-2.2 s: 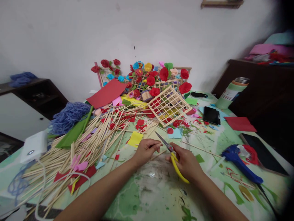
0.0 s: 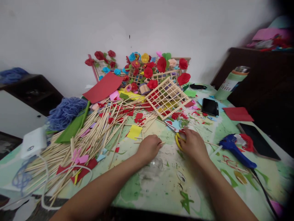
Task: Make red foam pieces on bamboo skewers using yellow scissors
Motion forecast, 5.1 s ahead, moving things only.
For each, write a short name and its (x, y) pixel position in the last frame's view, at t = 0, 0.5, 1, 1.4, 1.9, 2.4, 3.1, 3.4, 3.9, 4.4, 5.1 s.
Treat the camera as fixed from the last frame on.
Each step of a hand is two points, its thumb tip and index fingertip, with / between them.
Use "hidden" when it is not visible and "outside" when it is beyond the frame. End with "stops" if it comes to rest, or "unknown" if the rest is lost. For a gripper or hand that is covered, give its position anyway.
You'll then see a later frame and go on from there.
bundle of short bamboo sticks: hidden (145, 142) (144, 143) (148, 138) (147, 125) (137, 122) (141, 128) (141, 129) (143, 131) (145, 131) (149, 132)
left hand: (163, 145)/(161, 146) (147, 132)/(146, 134) (139, 142)/(145, 142) (145, 138)/(146, 140) (150, 128)/(148, 131) (142, 121)/(142, 119) (143, 123)/(144, 124) (143, 124)/(144, 125) (146, 125)/(146, 127) (147, 125)/(148, 126) (152, 132)/(151, 133)
right hand: (181, 138)/(183, 127) (155, 175)/(156, 162) (176, 137)/(176, 132) (176, 135)/(179, 128) (175, 137)/(176, 130) (148, 150)/(152, 148) (154, 137)/(153, 143) (145, 156)/(149, 153) (162, 162)/(159, 165) (147, 132)/(147, 135) (151, 134)/(149, 136)

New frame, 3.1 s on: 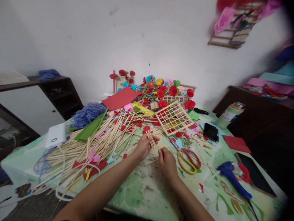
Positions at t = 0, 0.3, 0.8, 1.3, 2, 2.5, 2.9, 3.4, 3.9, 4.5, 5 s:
bundle of short bamboo sticks: (151, 139) (151, 140) (152, 143) (153, 142) (157, 144) (154, 143) (155, 149) stops
left hand: (153, 136)/(153, 136) (153, 136)/(152, 137) (155, 137)/(154, 140) (156, 138)/(156, 139) (159, 145)/(158, 146) (157, 143)/(157, 143) (162, 150)/(162, 150) (161, 147)/(161, 148) (161, 147)/(161, 147) (159, 143)/(159, 145) (160, 143)/(160, 146)
right hand: (160, 150)/(159, 155) (150, 165)/(153, 164) (165, 173)/(162, 176) (155, 144)/(153, 147) (158, 147)/(156, 148) (154, 150)/(156, 144) (149, 162)/(157, 136) (148, 161)/(157, 136) (148, 161)/(157, 136) (148, 162)/(156, 136) (149, 159)/(156, 136)

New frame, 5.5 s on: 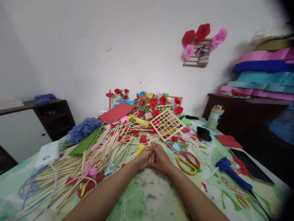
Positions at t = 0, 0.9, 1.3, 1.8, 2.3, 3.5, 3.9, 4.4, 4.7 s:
left hand: (158, 151)/(157, 149) (158, 152)/(158, 150) (158, 151)/(159, 149) (159, 150)/(159, 149) (157, 150)/(156, 150) (156, 152)/(155, 154) (153, 148)/(153, 152) (117, 137)/(117, 137) (117, 138)/(116, 138)

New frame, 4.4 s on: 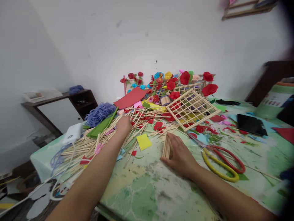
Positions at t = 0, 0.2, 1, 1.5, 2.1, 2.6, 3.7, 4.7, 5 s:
long bamboo skewer: hidden hidden hidden (147, 117) (160, 137) (160, 134) (164, 133) (169, 132) (168, 133)
left hand: (128, 122)/(129, 123) (129, 123)/(129, 123) (124, 122)/(125, 123) (149, 117)/(148, 118) (165, 134)/(162, 135) (167, 134)/(162, 135) (167, 134)/(165, 135) (171, 141)/(168, 136) (171, 141)/(168, 137)
right hand: (163, 157)/(166, 133) (163, 157)/(166, 133) (163, 157)/(166, 132) (163, 158)/(166, 132) (163, 159)/(167, 132) (161, 164)/(164, 134) (162, 161)/(165, 134) (164, 156)/(170, 131) (164, 156)/(170, 131)

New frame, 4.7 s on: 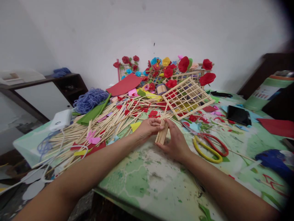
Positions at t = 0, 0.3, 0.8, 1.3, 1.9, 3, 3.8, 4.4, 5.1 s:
yellow and red handled scissors: (204, 142) (204, 142) (204, 142) (204, 142) (204, 142) (204, 142) (204, 142) (196, 137) (204, 143)
long bamboo skewer: (163, 120) (162, 120) (163, 120) (163, 120) (162, 120) (159, 118) (158, 116) (158, 117) (159, 118)
left hand: (165, 128)/(162, 123) (165, 128)/(162, 124) (165, 128)/(162, 124) (166, 126)/(167, 127) (169, 128)/(169, 131) (168, 126)/(167, 128) stops
right hand: (157, 142)/(165, 118) (157, 142)/(164, 119) (156, 143)/(165, 119) (157, 141)/(165, 118) (157, 141)/(164, 118) (158, 143)/(163, 119) (174, 140)/(178, 123) (200, 140)/(198, 142) (212, 128)/(216, 122)

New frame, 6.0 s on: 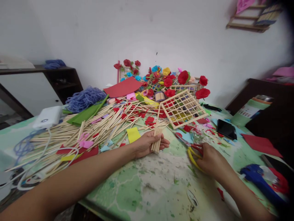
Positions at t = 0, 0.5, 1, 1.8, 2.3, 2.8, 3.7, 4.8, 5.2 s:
yellow and red handled scissors: (192, 151) (196, 149) (188, 161) (187, 163) (187, 164) (185, 161) (185, 163) (181, 164) (180, 164)
bundle of short bamboo sticks: (157, 141) (158, 144) (162, 154) (164, 156) (164, 157) (167, 162) stops
long bamboo skewer: (157, 125) (162, 129) (171, 139) (173, 140) (173, 140) (171, 137) (172, 136) (178, 142) (177, 141)
left hand: (162, 135)/(164, 138) (165, 139)/(166, 143) (171, 153)/(169, 157) (171, 156)/(170, 160) (170, 155)/(170, 160) (167, 145)/(165, 146) (168, 141)/(164, 148) (171, 149)/(167, 158) (171, 148)/(169, 154)
right hand: (195, 154)/(198, 150) (189, 150)/(190, 139) (181, 164)/(179, 143) (180, 169)/(176, 144) (180, 165)/(176, 149) (180, 161)/(176, 148) (179, 162)/(177, 146) (178, 164)/(177, 145) (176, 163)/(176, 147)

